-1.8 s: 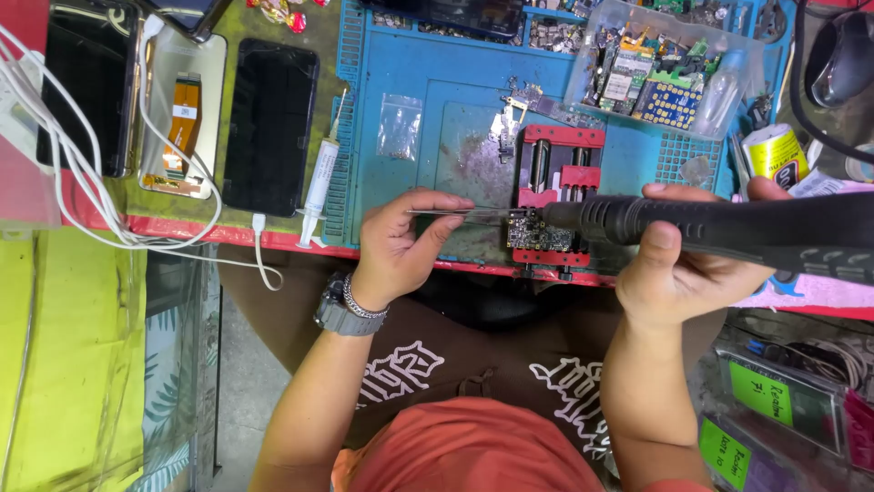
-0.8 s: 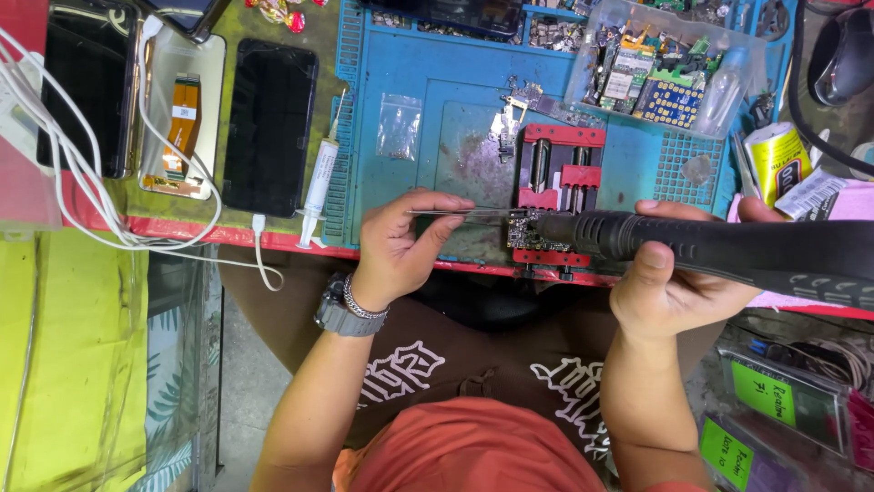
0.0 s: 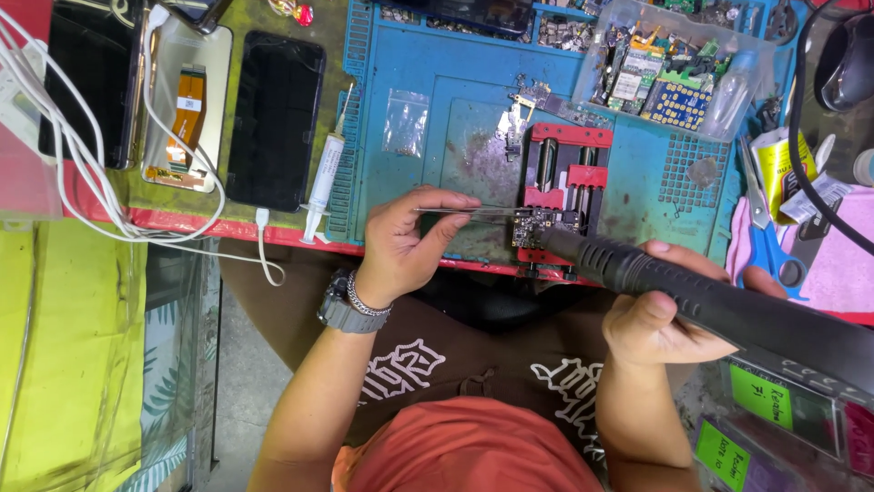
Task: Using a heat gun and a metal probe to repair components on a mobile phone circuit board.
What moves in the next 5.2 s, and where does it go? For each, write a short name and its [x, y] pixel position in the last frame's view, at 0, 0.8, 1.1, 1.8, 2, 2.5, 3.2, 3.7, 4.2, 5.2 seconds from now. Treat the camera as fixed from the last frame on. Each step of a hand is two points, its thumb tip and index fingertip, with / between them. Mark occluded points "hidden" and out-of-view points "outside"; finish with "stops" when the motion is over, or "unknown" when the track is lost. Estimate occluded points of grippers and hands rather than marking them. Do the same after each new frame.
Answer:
black heat gun: [707, 303] [705, 303] [702, 294] [706, 279] [707, 263] [706, 261] [708, 236] [706, 235] [706, 232] [706, 241]
right hand: [658, 296]/[756, 282] [647, 299]/[744, 280] [654, 286]/[748, 272] [681, 280]/[773, 265] [680, 266]/[774, 245] [670, 262]/[763, 243] [671, 242]/[759, 218] [673, 241]/[760, 216] [675, 237]/[758, 215] [673, 248]/[759, 224]

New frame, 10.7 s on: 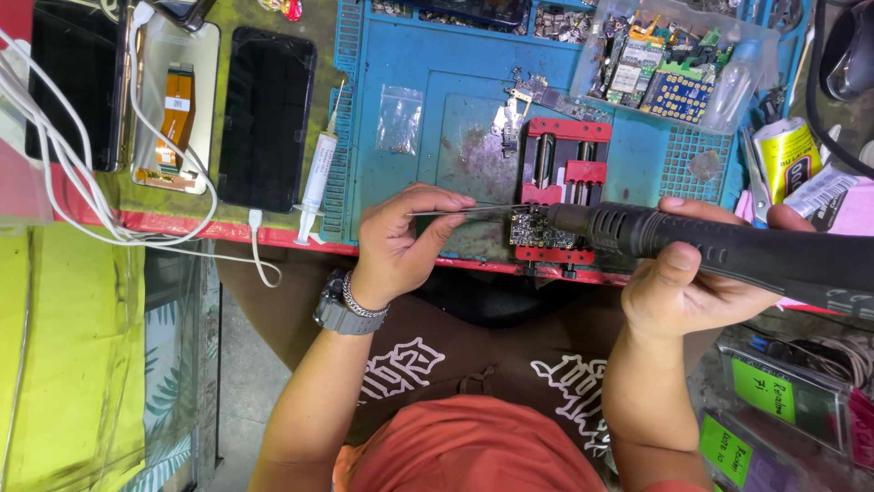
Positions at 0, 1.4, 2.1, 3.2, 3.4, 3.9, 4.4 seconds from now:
black heat gun: [714, 245] [711, 237] [702, 231] [706, 220] [708, 219] [705, 228] [712, 232]
right hand: [684, 249]/[780, 229] [671, 243]/[771, 218] [670, 239]/[760, 212] [670, 222]/[760, 189] [668, 222]/[754, 192] [663, 231]/[750, 198] [673, 238]/[763, 208]

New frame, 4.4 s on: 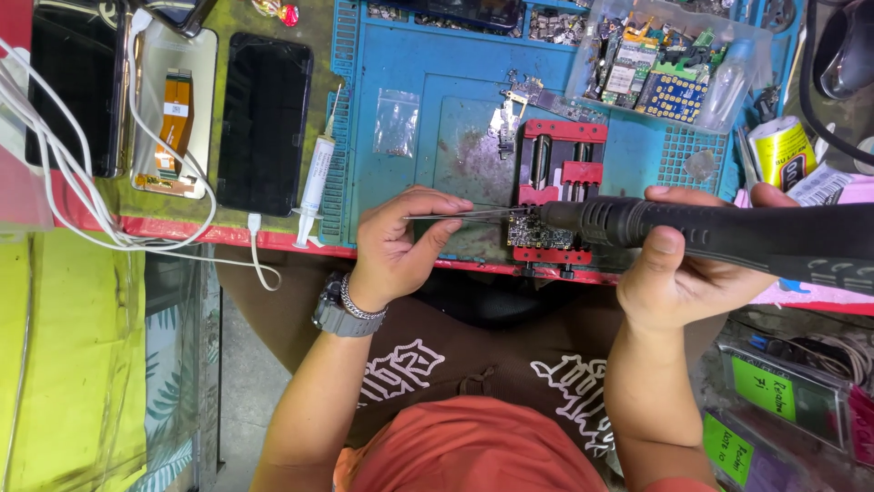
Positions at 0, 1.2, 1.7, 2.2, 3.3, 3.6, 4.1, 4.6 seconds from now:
black heat gun: [707, 231] [706, 251] [707, 267] stops
right hand: [669, 238]/[758, 207] [664, 254]/[759, 221] [669, 268]/[762, 247] [666, 261]/[760, 244] [666, 263]/[757, 239] [667, 263]/[758, 238] [672, 263]/[766, 246] [672, 266]/[766, 245]

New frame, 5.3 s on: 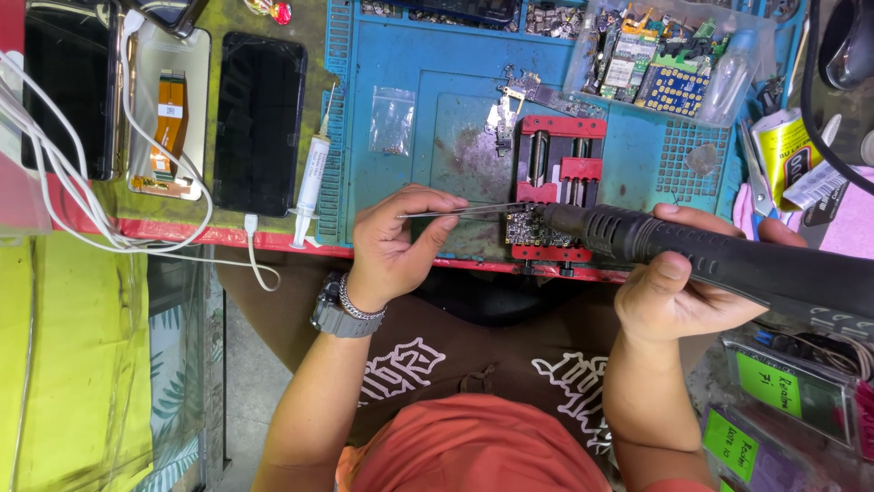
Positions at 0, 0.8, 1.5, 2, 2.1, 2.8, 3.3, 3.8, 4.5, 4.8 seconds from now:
black heat gun: [709, 256] [706, 256] [704, 257] [706, 258] [707, 259] [712, 266] [719, 285] [729, 292] [721, 285] [718, 285]
thin metal tweezers: [456, 210] [458, 212] [461, 216] [459, 216] [449, 214] [456, 216] [459, 219] [459, 218] [369, 199] [373, 197]
left hand: [454, 217]/[451, 209] [457, 218]/[452, 212] [457, 222]/[455, 215] [456, 221]/[452, 215] [449, 218]/[444, 214] [451, 221]/[453, 216] [454, 223]/[456, 220] [453, 221]/[455, 219] [357, 207]/[354, 205] [366, 206]/[366, 203]
right hand: [673, 261]/[768, 238] [667, 261]/[763, 242] [665, 263]/[762, 241] [668, 262]/[764, 236] [671, 266]/[768, 244] [673, 272]/[770, 254] [685, 289]/[782, 265] [714, 301]/[826, 286] [726, 295]/[814, 276] [717, 297]/[809, 277]

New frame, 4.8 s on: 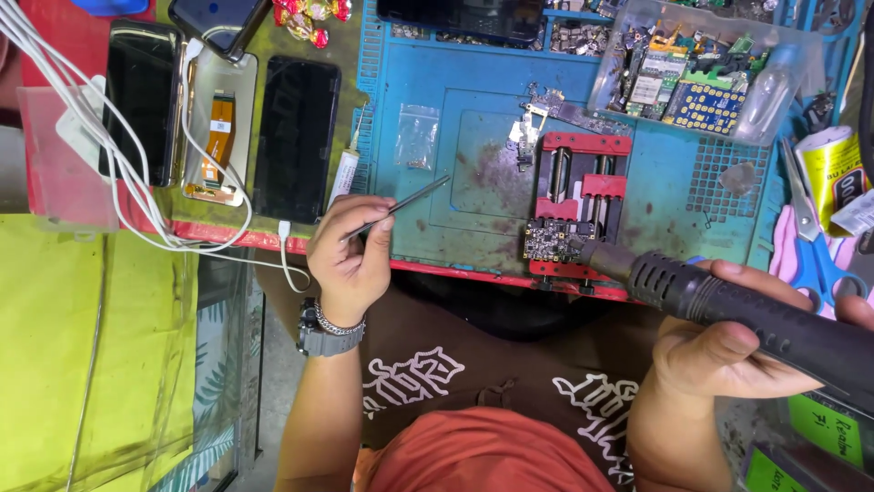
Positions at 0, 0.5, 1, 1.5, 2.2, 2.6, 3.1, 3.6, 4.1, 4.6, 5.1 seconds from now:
right hand: [742, 324]/[848, 308] [745, 329]/[851, 315] [738, 329]/[846, 318] [740, 328]/[846, 316] [736, 323]/[842, 315] [735, 323]/[843, 316] [736, 325]/[838, 313] [738, 325]/[840, 313] [774, 362]/[860, 333] [763, 349]/[858, 321] [757, 347]/[848, 325]

